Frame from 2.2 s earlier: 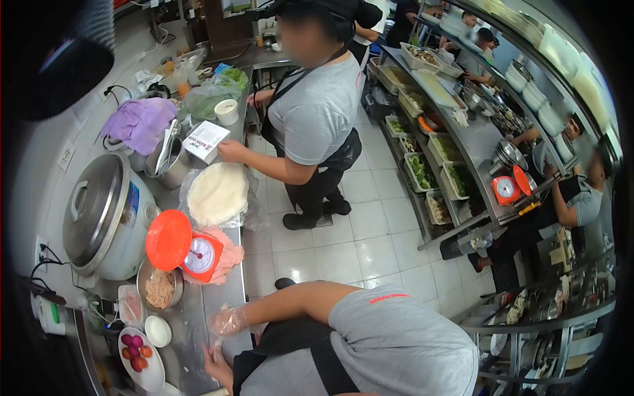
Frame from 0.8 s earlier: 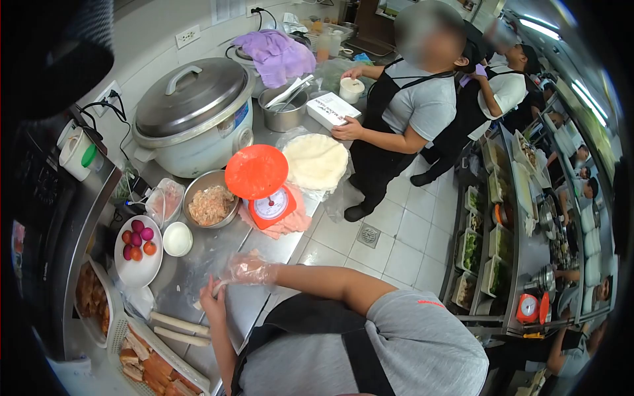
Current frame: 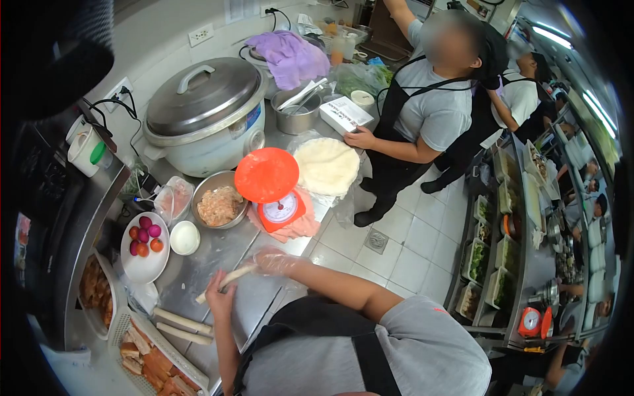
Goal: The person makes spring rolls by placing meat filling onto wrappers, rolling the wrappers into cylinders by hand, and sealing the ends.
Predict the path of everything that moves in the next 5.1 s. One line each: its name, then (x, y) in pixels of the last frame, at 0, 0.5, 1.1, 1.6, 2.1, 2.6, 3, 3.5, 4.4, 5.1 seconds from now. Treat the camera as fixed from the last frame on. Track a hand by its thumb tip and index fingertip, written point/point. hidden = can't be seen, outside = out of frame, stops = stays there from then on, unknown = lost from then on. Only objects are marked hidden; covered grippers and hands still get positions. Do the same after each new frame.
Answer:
spring roll: (226, 280) (215, 249) (208, 245) (211, 250) (226, 245) (224, 247) (227, 246) (228, 239) (226, 236) (227, 248)
left hand: (233, 285)/(220, 269) (230, 241)/(228, 230) (215, 223)/(220, 221) (220, 226)/(223, 245) (236, 225)/(236, 234) (239, 235)/(236, 245) (243, 233)/(237, 240) (242, 228)/(232, 243) (248, 228)/(242, 234) (248, 240)/(242, 240)
right hand: (256, 273)/(249, 266) (217, 253)/(212, 248) (233, 271)/(218, 249) (230, 282)/(214, 248) (232, 276)/(221, 240) (240, 263)/(233, 231) (236, 266)/(230, 236) (238, 258)/(231, 238) (239, 252)/(226, 237) (232, 257)/(225, 242)

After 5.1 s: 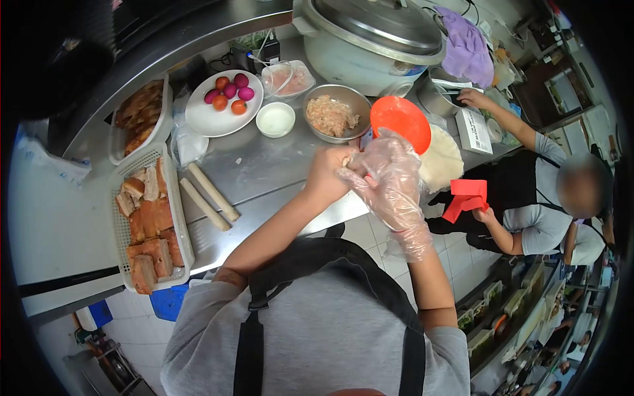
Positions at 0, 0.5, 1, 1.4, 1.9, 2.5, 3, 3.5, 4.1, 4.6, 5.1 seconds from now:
spring roll: (345, 162) (336, 161) (333, 155) (330, 163) (341, 161) (323, 169) (299, 163) (344, 186) (310, 179) (338, 175) (343, 173)
left hand: (365, 170)/(357, 165) (361, 168)/(350, 168) (357, 163)/(347, 160) (352, 161)/(335, 165) (349, 166)/(349, 167) (332, 168)/(327, 164) (277, 111)/(278, 140) (327, 165)/(330, 126) (296, 178)/(292, 145) (341, 179)/(347, 170) (355, 179)/(355, 169)
right hand: (351, 176)/(358, 158) (346, 177)/(342, 160) (349, 173)/(352, 157) (335, 199)/(338, 161) (327, 198)/(345, 160) (324, 198)/(327, 164) (291, 175)/(294, 155) (322, 170)/(314, 185) (331, 198)/(334, 193) (334, 180)/(339, 177) (354, 176)/(351, 167)

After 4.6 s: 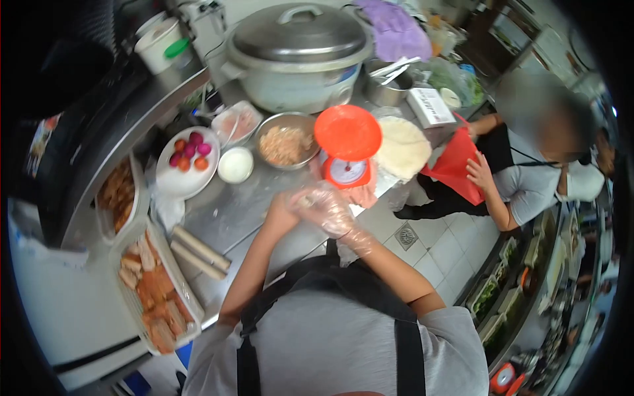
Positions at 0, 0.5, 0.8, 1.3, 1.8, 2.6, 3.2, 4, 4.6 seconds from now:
spring roll: (299, 202) (301, 199) (305, 202) (306, 207) (302, 204) (310, 195) (296, 200) (287, 209) (290, 206)
left hand: (306, 204)/(309, 193) (315, 200)/(312, 191) (318, 201)/(312, 197) (322, 203)/(318, 200) (319, 197)/(310, 199) (324, 189)/(315, 187) (314, 195)/(314, 196) (308, 203)/(301, 206) (308, 200)/(299, 198)
right hand: (294, 208)/(297, 204) (309, 200)/(304, 192) (309, 205)/(302, 189) (310, 206)/(310, 201) (310, 206)/(316, 207) (316, 194)/(322, 195) (315, 210)/(308, 197) (297, 223)/(297, 205) (298, 210)/(300, 203)

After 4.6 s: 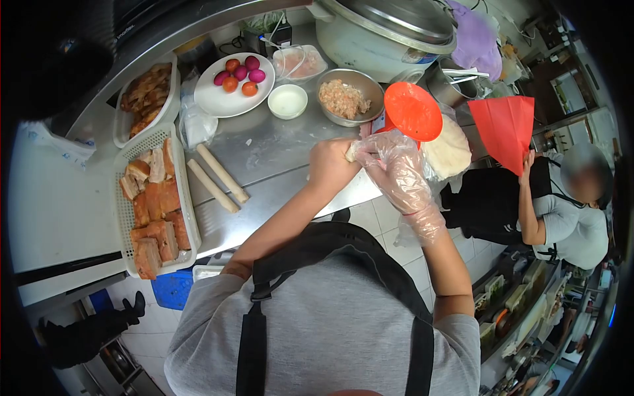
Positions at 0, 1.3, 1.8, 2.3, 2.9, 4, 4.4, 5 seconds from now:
spring roll: (351, 153) (372, 147) (369, 153) (364, 151) (370, 163) (352, 162) (296, 174) (226, 171)
left hand: (368, 156)/(358, 150) (383, 149)/(379, 136) (383, 154)/(383, 147) (383, 159)/(378, 154) (396, 164)/(391, 162) (365, 165)/(369, 157) (300, 123)/(306, 154) (195, 134)/(196, 124)
right hand: (362, 159)/(367, 154) (373, 156)/(378, 155) (380, 155)/(382, 152) (376, 173)/(373, 161) (382, 167)/(386, 156) (350, 175)/(361, 159) (294, 194)/(303, 145) (239, 179)/(240, 154)

